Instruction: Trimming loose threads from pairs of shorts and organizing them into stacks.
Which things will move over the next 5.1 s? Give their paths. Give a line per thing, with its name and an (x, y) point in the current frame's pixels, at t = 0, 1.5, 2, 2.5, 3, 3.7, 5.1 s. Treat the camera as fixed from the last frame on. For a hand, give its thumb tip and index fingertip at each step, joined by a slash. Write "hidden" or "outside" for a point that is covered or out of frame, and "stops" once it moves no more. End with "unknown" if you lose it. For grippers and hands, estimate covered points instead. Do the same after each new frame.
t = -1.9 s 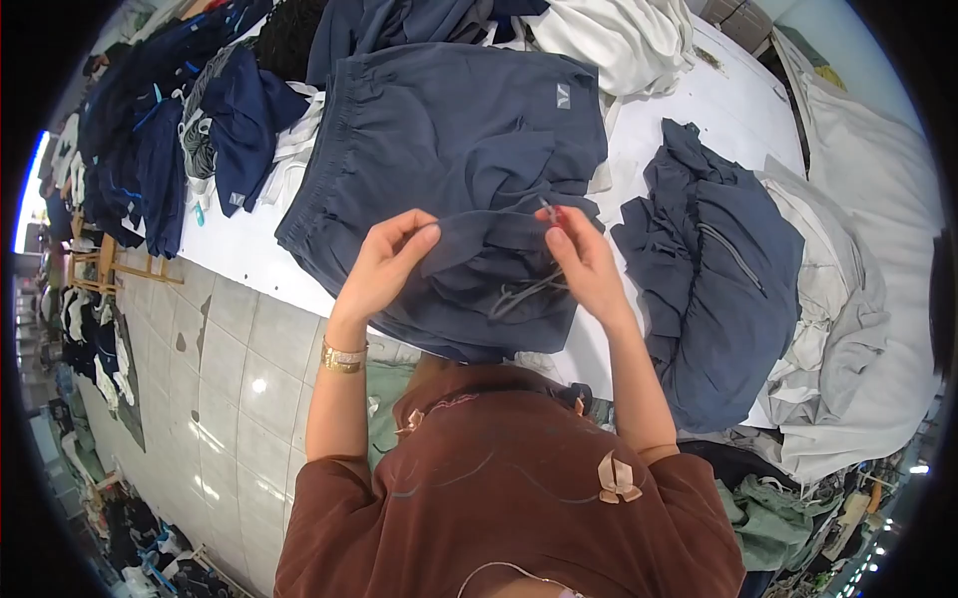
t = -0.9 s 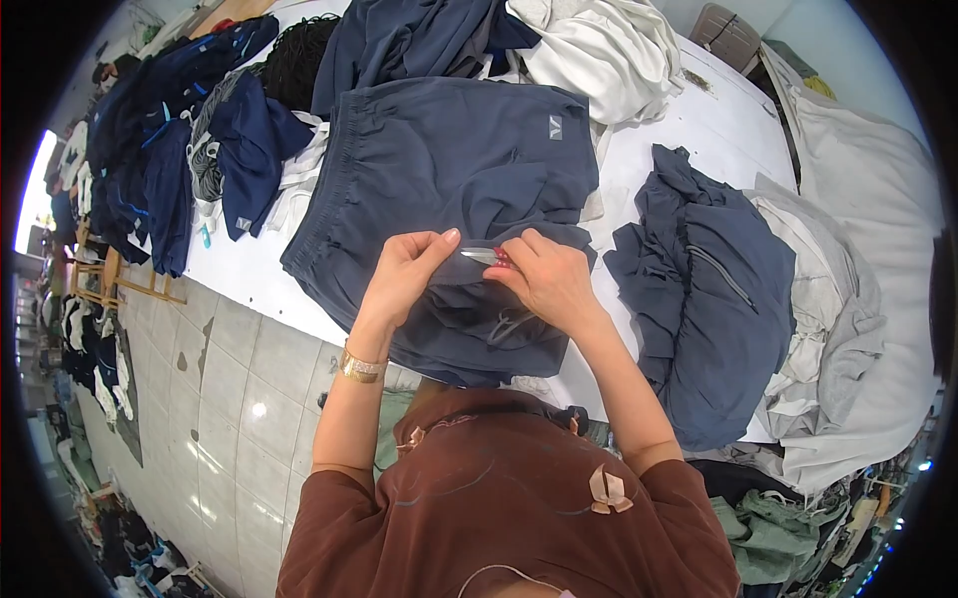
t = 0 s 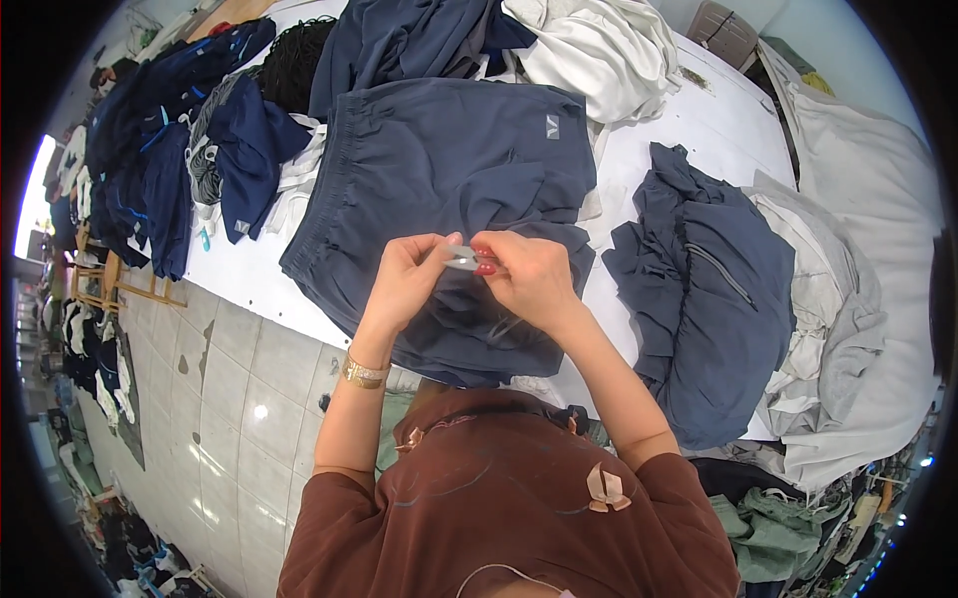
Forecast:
slate-blue drawstring shorts: (501, 232) (492, 273) (493, 271) (495, 247) (492, 257) (523, 235) (514, 272)
red-handled thread snips: (476, 260) (505, 251) (506, 250) (534, 196) (596, 258) (636, 274) (663, 308)
left hand: (456, 237)/(462, 258) (453, 227)/(469, 250) (453, 225)/(469, 248) (447, 185)/(440, 180) (448, 306)/(451, 325) (423, 271)/(430, 282) (438, 299)/(460, 296)
right hand: (485, 261)/(481, 239) (493, 265)/(518, 252) (499, 263)/(521, 251) (514, 208)/(537, 216) (568, 259)/(587, 269) (629, 270)/(625, 265) (643, 316)/(669, 327)

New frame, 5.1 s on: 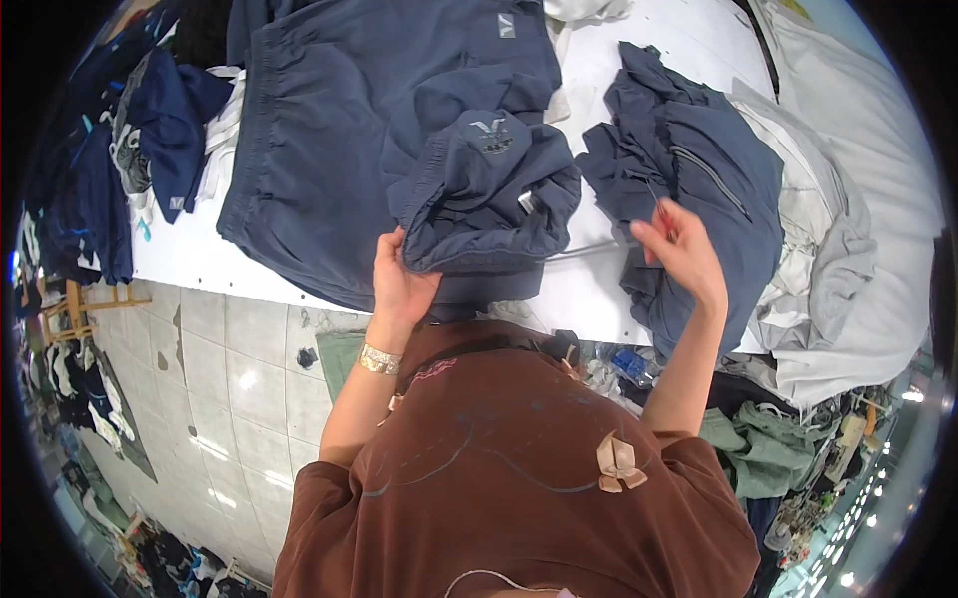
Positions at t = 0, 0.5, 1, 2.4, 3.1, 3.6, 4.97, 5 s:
slate-blue drawstring shorts: (479, 187) (469, 188) (477, 192) (458, 11) (451, 129) (451, 147) (553, 72) (529, 80)
red-handled thread snips: (659, 220) (521, 190) (598, 250) (585, 256) stops
right hand: (632, 227)/(661, 239) (508, 199)/(528, 197) (588, 251)/(600, 260) outside (538, 159)/(536, 155) (455, 96)/(452, 88) outside outside

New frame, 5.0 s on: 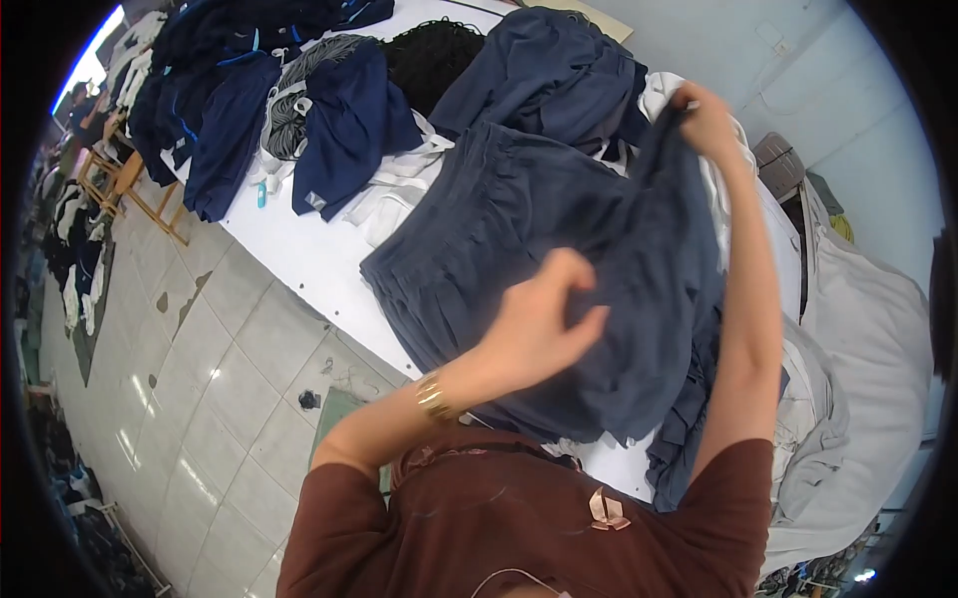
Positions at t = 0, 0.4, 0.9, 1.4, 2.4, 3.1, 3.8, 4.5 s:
slate-blue drawstring shorts: (644, 277) (534, 284) (541, 270) stops
left hand: (599, 312)/(581, 284) (415, 294)/(396, 249) (452, 285)/(431, 230) (496, 274)/(532, 256) (665, 589)/(657, 588) outside/(672, 594) (636, 485)/(627, 486) (452, 427)/(454, 419)
right hand: (692, 117)/(676, 98) (505, 153)/(491, 137) (444, 154)/(462, 148) (582, 307)/(572, 314) outside (669, 446)/(650, 443) (639, 460)/(625, 474) outside

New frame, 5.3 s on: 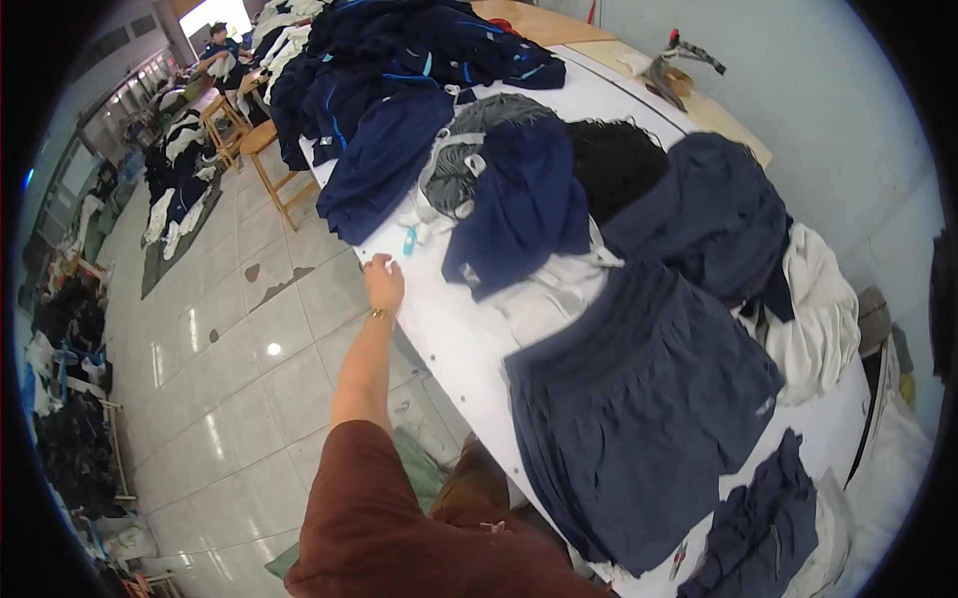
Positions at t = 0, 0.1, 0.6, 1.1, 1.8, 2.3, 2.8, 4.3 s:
turquoise and white nasal inhaler: (410, 239) (410, 239) (477, 355) (583, 361) (521, 362) (545, 356) (499, 553) (402, 477)
left hand: (392, 265)/(385, 260) (406, 244)/(396, 239) (477, 367)/(474, 365) (473, 366)/(469, 377) (520, 371)/(524, 357) (532, 397)/(538, 379) (525, 411)/(524, 407) (489, 363)/(475, 327)
right hand: outside (647, 583)/outside (526, 418)/(540, 396) (600, 366)/(604, 374) (540, 381)/(546, 358) (556, 368)/(534, 360) (447, 514)/(446, 472) (386, 465)/(389, 402)

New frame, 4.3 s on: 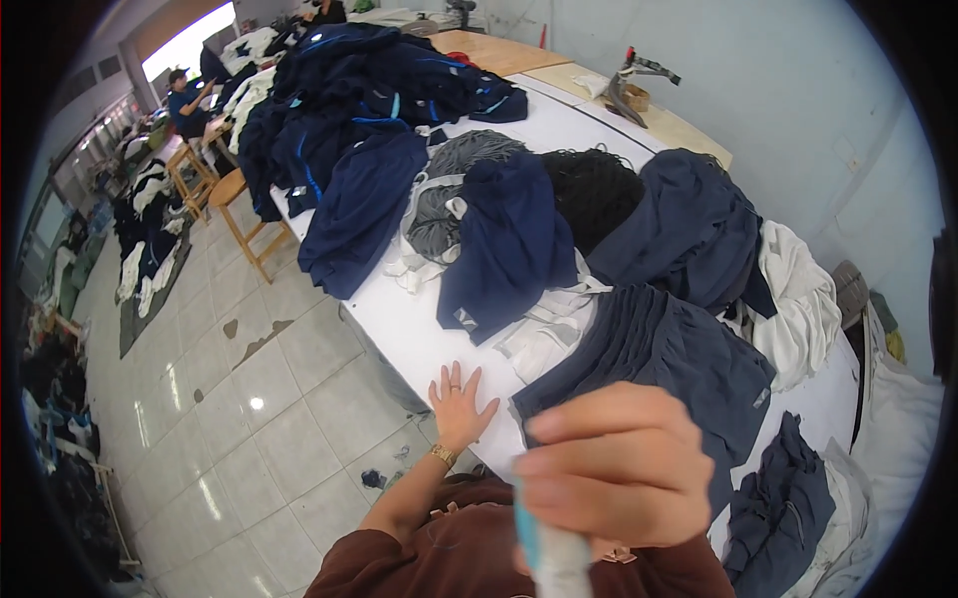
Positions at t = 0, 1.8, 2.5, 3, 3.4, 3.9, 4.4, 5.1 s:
turquoise and white nasal inhaler: (551, 546) (519, 578) (526, 572) (601, 572) (611, 558) (549, 555) (529, 554) (537, 534)
right hand: (520, 539)/(523, 487) outside (487, 593)/(499, 571) (516, 591)/(542, 573) (469, 585)/(498, 566) (404, 588)/(380, 561) (392, 585)/(336, 549) (435, 537)/(413, 488)

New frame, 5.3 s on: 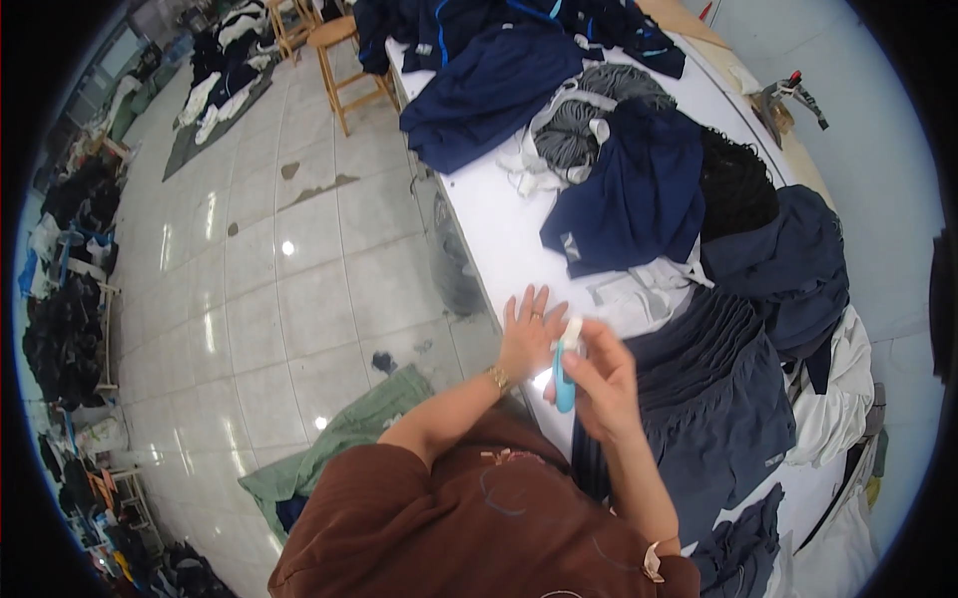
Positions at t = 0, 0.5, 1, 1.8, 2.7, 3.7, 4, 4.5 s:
turquoise and white nasal inhaler: (566, 366) (543, 393) (554, 384) (535, 242) (632, 355) stops
left hand: (567, 346)/(563, 304) (564, 343)/(559, 300) (558, 343)/(556, 304) (547, 240)/(544, 217) unknown
right hand: (565, 356)/(565, 326) (541, 395)/(548, 361) (564, 382)/(558, 356) (564, 414)/(578, 387) unknown

